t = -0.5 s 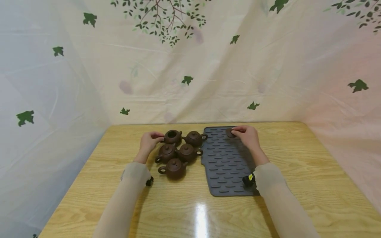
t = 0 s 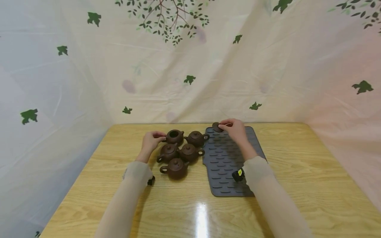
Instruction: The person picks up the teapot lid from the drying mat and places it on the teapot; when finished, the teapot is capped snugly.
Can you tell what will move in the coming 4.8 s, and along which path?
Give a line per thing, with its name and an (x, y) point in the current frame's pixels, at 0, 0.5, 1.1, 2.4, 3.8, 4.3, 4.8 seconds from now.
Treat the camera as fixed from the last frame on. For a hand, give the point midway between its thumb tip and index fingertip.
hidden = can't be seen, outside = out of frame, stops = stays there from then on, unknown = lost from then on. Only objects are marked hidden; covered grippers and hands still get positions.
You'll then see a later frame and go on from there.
round brown clay teapot lid: (217, 127) (197, 125) (179, 130) (174, 133) stops
right hand: (220, 124) (199, 122) (180, 127) (173, 129) stops

